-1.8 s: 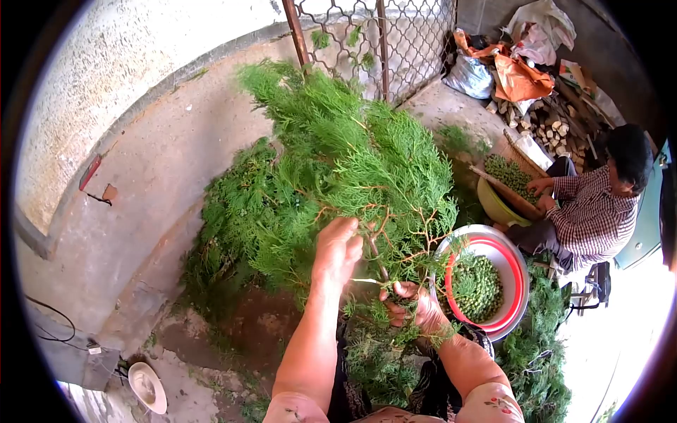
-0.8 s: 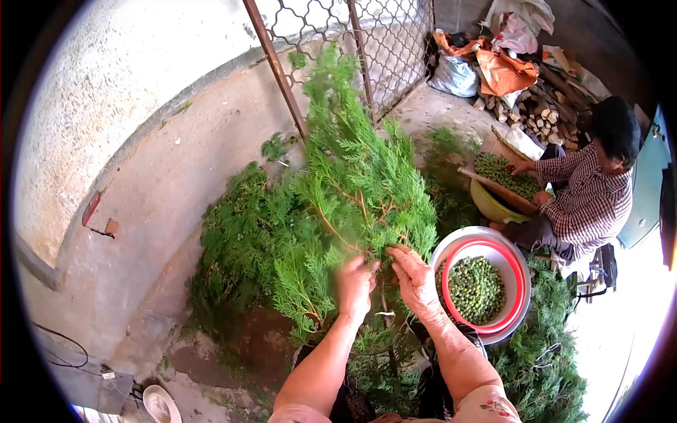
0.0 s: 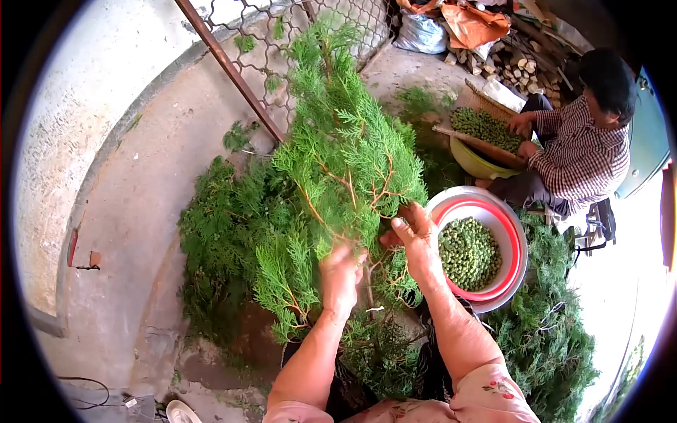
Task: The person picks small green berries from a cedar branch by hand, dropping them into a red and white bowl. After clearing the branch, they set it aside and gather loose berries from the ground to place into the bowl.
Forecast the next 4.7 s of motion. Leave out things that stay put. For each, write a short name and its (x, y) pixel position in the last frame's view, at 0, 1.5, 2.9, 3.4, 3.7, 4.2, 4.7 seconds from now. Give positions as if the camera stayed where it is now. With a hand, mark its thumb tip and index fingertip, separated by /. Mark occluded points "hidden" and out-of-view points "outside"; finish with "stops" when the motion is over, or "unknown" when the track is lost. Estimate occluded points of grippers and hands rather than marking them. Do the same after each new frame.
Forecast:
large cedar branch: (344, 174) (359, 124) (429, 194) (584, 312) (555, 365) hidden hidden
handful of green berries: hidden hidden hidden (352, 273) (354, 282) (355, 269) (369, 256)
left hand: (361, 251)/(359, 247) (339, 235)/(341, 228) (314, 243)/(321, 239) (355, 248)/(361, 250) (360, 253)/(367, 253) (352, 244)/(362, 245) (339, 235)/(364, 231)
right hand: (398, 217)/(406, 201) (381, 229)/(384, 223) (419, 283)/(426, 281) (584, 346)/(587, 342) (582, 367)/(582, 364) (436, 261)/(424, 261) (392, 235)/(374, 239)

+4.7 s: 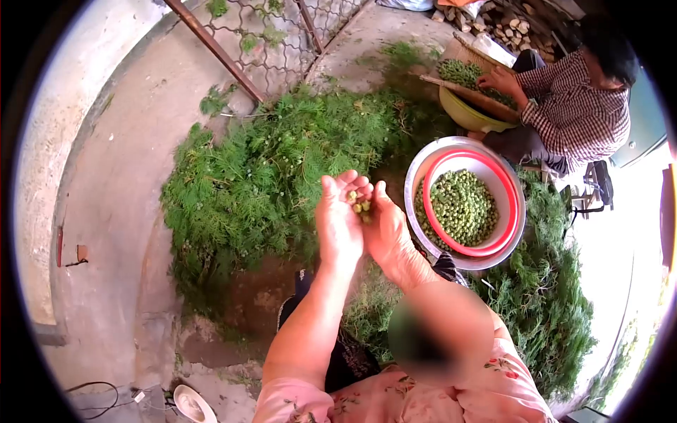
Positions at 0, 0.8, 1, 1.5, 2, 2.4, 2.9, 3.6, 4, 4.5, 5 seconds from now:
handful of green berries: (359, 204) (411, 195) hidden hidden hidden hidden hidden hidden hidden hidden hidden
left hand: (322, 181)/(351, 176) (335, 175)/(364, 170) (314, 171)/(341, 168) (285, 174)/(304, 172) (231, 197)/(248, 194) (216, 216)/(229, 215) (327, 255)/(328, 250) (293, 274)/(298, 272) (312, 285)/(319, 282) (310, 281)/(316, 279) (307, 280)/(315, 278)
right hand: (383, 180)/(363, 185) (430, 173)/(412, 179) (490, 172)/(473, 171) (471, 166)/(461, 167) (434, 173)/(423, 174) (413, 181)/(403, 184) (366, 218)/(364, 219) (362, 273)/(361, 273) (351, 265)/(350, 258) (365, 238)/(370, 230) (337, 233)/(337, 227)

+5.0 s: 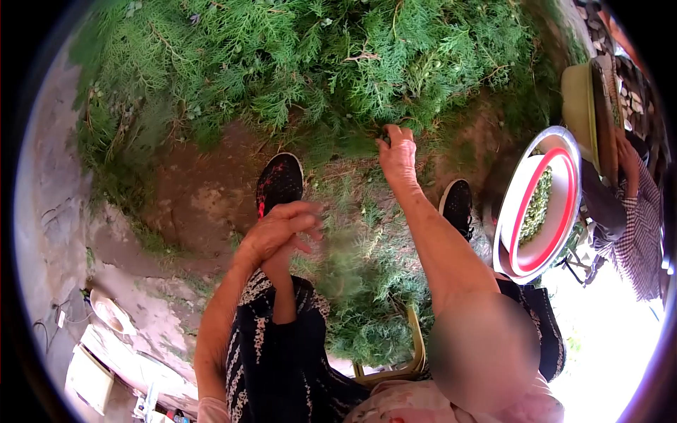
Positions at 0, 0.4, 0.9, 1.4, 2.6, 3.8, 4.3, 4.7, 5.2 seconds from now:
left hand: (311, 217)/(320, 209) (310, 215)/(319, 207) (290, 191)/(310, 198) (292, 199)/(303, 210) (278, 195)/(286, 206) (234, 226)/(233, 223) (256, 214)/(255, 210) (248, 210)/(253, 209) (279, 221)/(281, 226)
right hand: (382, 139)/(387, 129) (373, 178)/(372, 169) (310, 215)/(308, 200) (339, 173)/(328, 161) (331, 188)/(330, 181) (315, 210)/(312, 210) (264, 218)/(261, 209) (288, 196)/(289, 200) (285, 203)/(287, 210)

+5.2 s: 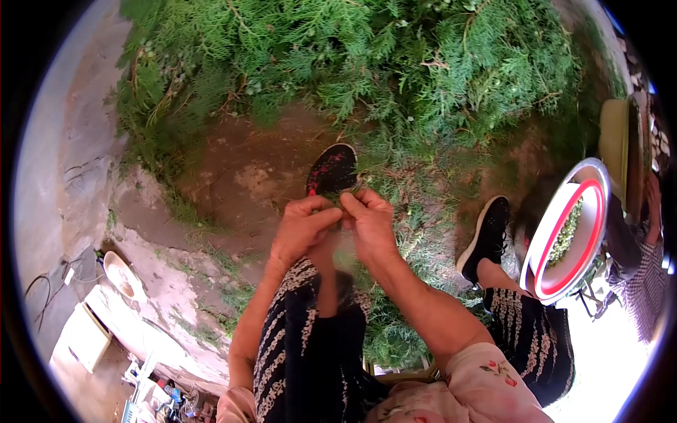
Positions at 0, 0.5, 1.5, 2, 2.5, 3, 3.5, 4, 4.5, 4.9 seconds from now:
small cedar sprig: hidden hidden hidden (370, 106) (370, 106) (370, 106) (324, 130) (328, 152) stops
left hand: (337, 210)/(337, 216) (335, 209)/(339, 208) (327, 189)/(335, 195) (328, 192)/(333, 203) (330, 197)/(332, 205) (330, 197)/(333, 201) (331, 196)/(333, 195) (335, 202)/(344, 198) (334, 200)/(344, 199) (326, 194)/(338, 200)
right hand: (344, 193)/(345, 200) (395, 237)/(394, 226) (360, 200)/(365, 187) (378, 182)/(374, 161) (353, 214)/(343, 195) (398, 136)/(403, 116) (297, 169)/(292, 151) (373, 139)/(366, 119) (399, 152)/(396, 138) (407, 136)/(405, 124)

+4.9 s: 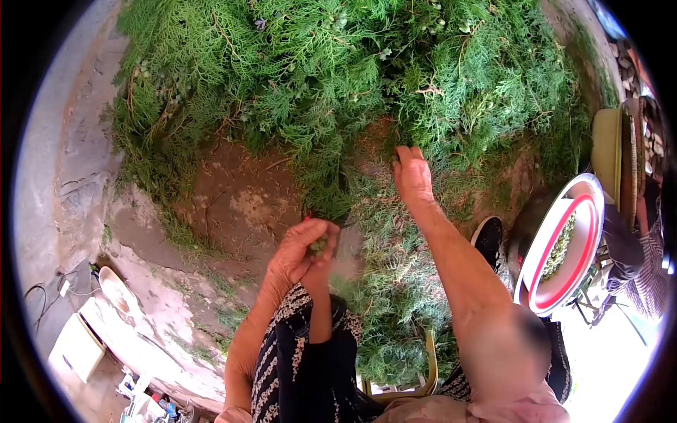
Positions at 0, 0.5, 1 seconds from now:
left hand: (322, 223)/(333, 229) (315, 219)/(325, 228) (299, 212)/(319, 219)
right hand: (401, 162)/(399, 150) (370, 204)/(368, 188) (383, 225)/(376, 225)

